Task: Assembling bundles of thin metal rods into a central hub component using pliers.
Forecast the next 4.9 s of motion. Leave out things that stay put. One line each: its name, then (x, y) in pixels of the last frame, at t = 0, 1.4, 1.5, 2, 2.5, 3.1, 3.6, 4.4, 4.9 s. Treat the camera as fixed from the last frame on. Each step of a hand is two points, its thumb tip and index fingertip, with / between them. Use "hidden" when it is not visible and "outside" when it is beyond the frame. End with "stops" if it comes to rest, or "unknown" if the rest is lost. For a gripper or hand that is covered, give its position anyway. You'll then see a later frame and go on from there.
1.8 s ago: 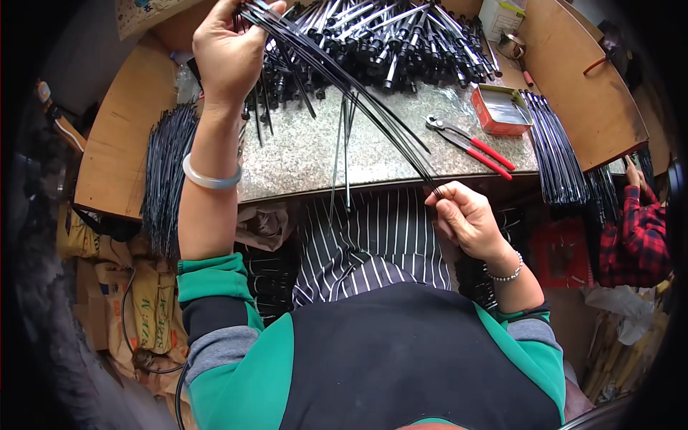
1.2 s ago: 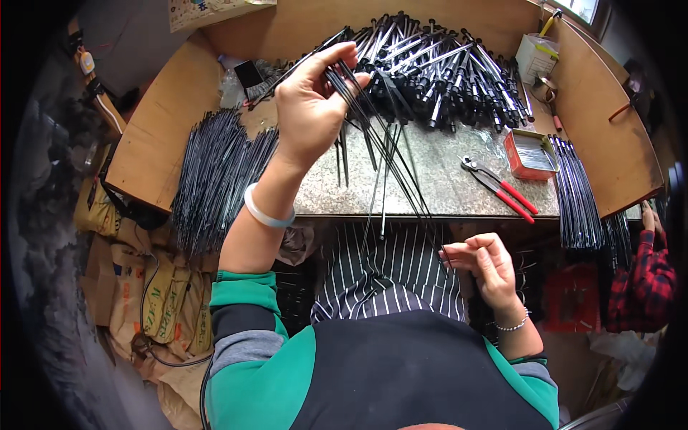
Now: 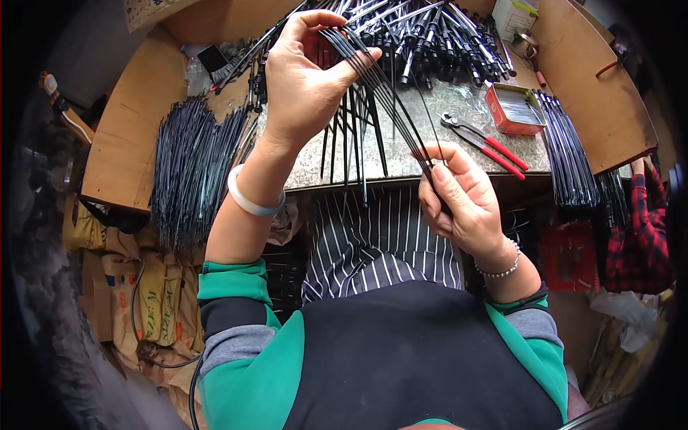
bundle of black metal ribs: (385, 99) (409, 85) (439, 83) (447, 92) (415, 98) (426, 88) (466, 94) (409, 151) (417, 154)
single black metal rib: (356, 159) (356, 159) (356, 159) (365, 141) (384, 128) (358, 110) (289, 123) (240, 138) (240, 138)
left hand: (369, 58)/(347, 25) (347, 89)/(326, 58) (318, 156)/(311, 150) (388, 246)/(396, 248) (413, 202)/(413, 207) (370, 131)/(370, 160) (271, 101)/(273, 103) (415, 130)/(418, 127) (420, 150)/(426, 132)
right hand: (438, 168)/(416, 153) (474, 163)/(441, 135) (487, 155)/(456, 125) (457, 151)/(436, 130) (430, 166)/(410, 152) (449, 152)/(439, 155) (500, 141)/(461, 130) (447, 202)/(446, 196) (411, 154)/(404, 139)

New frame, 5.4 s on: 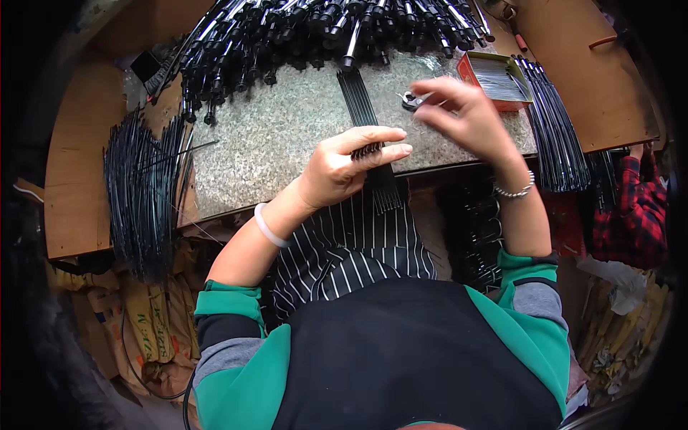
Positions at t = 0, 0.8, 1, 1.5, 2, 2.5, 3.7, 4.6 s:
bundle of black metal ribs: (370, 145) (384, 149) (384, 149) (383, 149) (385, 154) (385, 154) (385, 187) hidden
thin silver wire: hidden (422, 149) (419, 146) (415, 146) (403, 158) (396, 160) (412, 246) hidden
thin silver wire: hidden hidden hidden hidden hidden hidden (424, 139) (400, 158)
left hand: (367, 158)/(411, 151) (393, 154)/(429, 150) (387, 154)/(429, 151) (385, 154)/(428, 151) (394, 159)/(426, 158) (398, 161)/(418, 155) (374, 207)/(407, 173) unknown
right hand: (427, 111)/(422, 90) (450, 154)/(445, 144) (443, 154)/(439, 143) (442, 152)/(437, 141) (429, 159)/(424, 149) (421, 160)/(417, 152) (441, 152)/(439, 141) (424, 174)/(417, 163)

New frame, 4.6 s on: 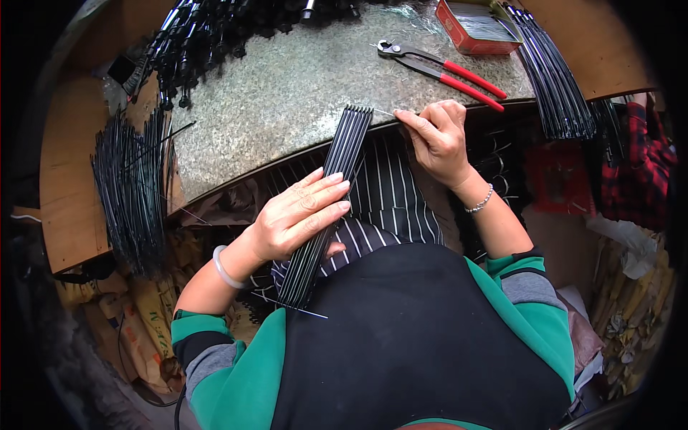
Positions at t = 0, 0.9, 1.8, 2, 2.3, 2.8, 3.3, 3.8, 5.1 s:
bundle of black metal ribs: hidden (326, 206) (453, 100) (459, 107) (454, 117) (403, 133) (369, 128) (361, 111) (354, 114)
metal shaft with black hub: hidden hidden outside (342, 41) (301, 53) (256, 139) (267, 142) (283, 136) (339, 106)
thin silver wire: hidden (273, 308) (418, 192) (419, 194) (420, 198) (387, 221) (371, 227) hidden hidden
thin silver wire: (380, 111) (368, 118) (445, 25) (447, 42) (443, 53) (376, 75) (340, 70) (316, 55) (338, 54)
right hand: (409, 125)/(399, 113) (398, 147)/(376, 111) (425, 127)/(401, 125) (436, 136)/(413, 129) (438, 136)/(410, 131) (400, 154)/(368, 155) (367, 143)/(348, 149) (359, 143)/(334, 141) (344, 120)/(324, 94)

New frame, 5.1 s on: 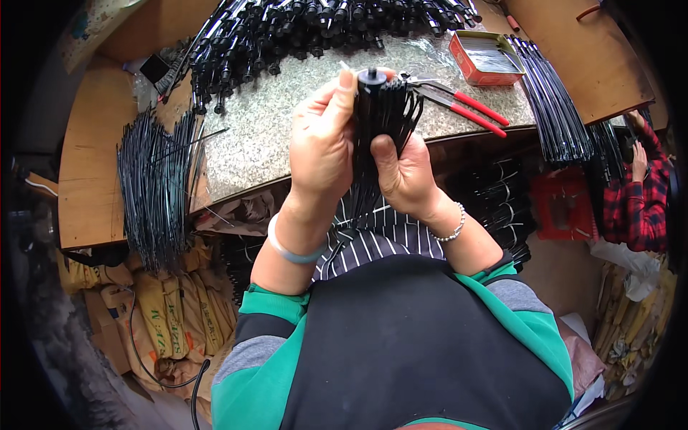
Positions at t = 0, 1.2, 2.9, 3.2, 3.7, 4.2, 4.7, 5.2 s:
bundle of black metal ribs: (381, 131) (367, 133) (362, 146) (362, 149) (368, 152) (340, 152) (359, 190) (297, 155)
metal shaft with black hub: (369, 124) (352, 127) (355, 136) (356, 138) (361, 143) (332, 144) (359, 182) (294, 143)
thin silver wire: (371, 82) (377, 78) (372, 89) (374, 93) (378, 102) (344, 149) (382, 180) (323, 131)
left hand: (328, 75)/(356, 62) (325, 99)/(330, 70) (333, 112)/(337, 78) (316, 113)/(346, 78) (316, 114)/(347, 90) (389, 144)/(376, 104) (390, 160)/(370, 117) (327, 123)/(328, 114)
right hand: (372, 135)/(355, 114) (364, 133)/(354, 119) (377, 139)/(373, 121) (375, 136)/(373, 122) (376, 135)/(379, 124) (363, 195)/(362, 153) (398, 172)/(401, 191) (465, 126)/(470, 115)

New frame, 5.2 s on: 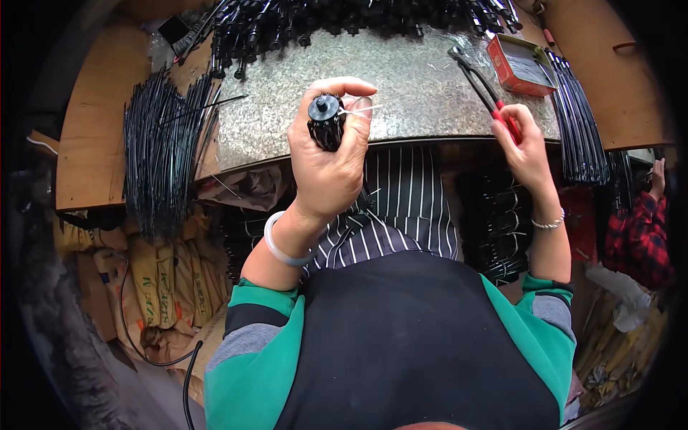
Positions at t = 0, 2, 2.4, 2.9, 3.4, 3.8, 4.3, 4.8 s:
bundle of black metal ribs: (328, 131) (332, 147) (333, 143) (338, 143) (350, 137) (348, 150) (494, 59) (411, 52)
red-handled pliers: (489, 97) (436, 198) (441, 179) (434, 167) (456, 154) (473, 101) (510, 107) (510, 107)
metal shaft with black hub: (326, 118) (331, 132) (332, 128) (337, 128) (350, 121) (341, 144) (531, 31) outside
thin silver wire: (360, 110) (355, 132) (357, 125) (357, 125) hidden hidden hidden hidden
left hand: (365, 101)/(368, 92) (374, 119)/(376, 103) (381, 119)/(381, 96) (384, 117)/(383, 97) (388, 123)/(397, 91) (312, 61)/(339, 23) (427, 134)/(432, 138) (425, 21)/outside
right hand: (494, 129)/(500, 119) (459, 255)/(445, 215) (458, 210)/(458, 130) (464, 200)/(436, 149) (479, 190)/(487, 162) (481, 123)/(493, 100) (448, 59)/(421, 35) (424, 89)/(522, 29)

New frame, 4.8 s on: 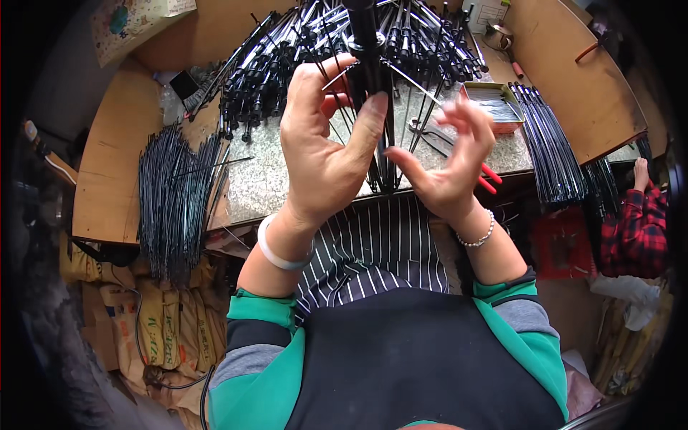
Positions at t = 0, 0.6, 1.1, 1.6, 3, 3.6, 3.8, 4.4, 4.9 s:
bundle of black metal ribs: (374, 129) (381, 129) (378, 128) (383, 128) (374, 135) (399, 134) (397, 138) (392, 140) (396, 135)
metal shaft with black hub: (369, 70) (379, 65) (374, 69) (361, 78) (365, 73) (396, 71) (393, 73) (380, 74) (391, 69)
thin silver wire: (403, 75) (419, 67) (412, 72) (401, 87) (384, 97) (424, 85) (425, 84) (417, 65) (425, 62)
left hand: (383, 103)/(355, 63) (391, 77)/(374, 28) (393, 93)/(373, 49) (375, 101)/(364, 59) (390, 102)/(357, 61) (344, 105)/(253, 7) (385, 98)/(344, 4) (405, 113)/(408, 61) (404, 83)/(408, 25)
right hand: (392, 153)/(459, 90) (388, 118)/(393, 91) (386, 127)/(401, 108) (396, 146)/(404, 132) (382, 140)/(394, 100) (410, 130)/(397, 88) (403, 133)/(385, 97) (387, 145)/(392, 126) (386, 138)/(400, 118)

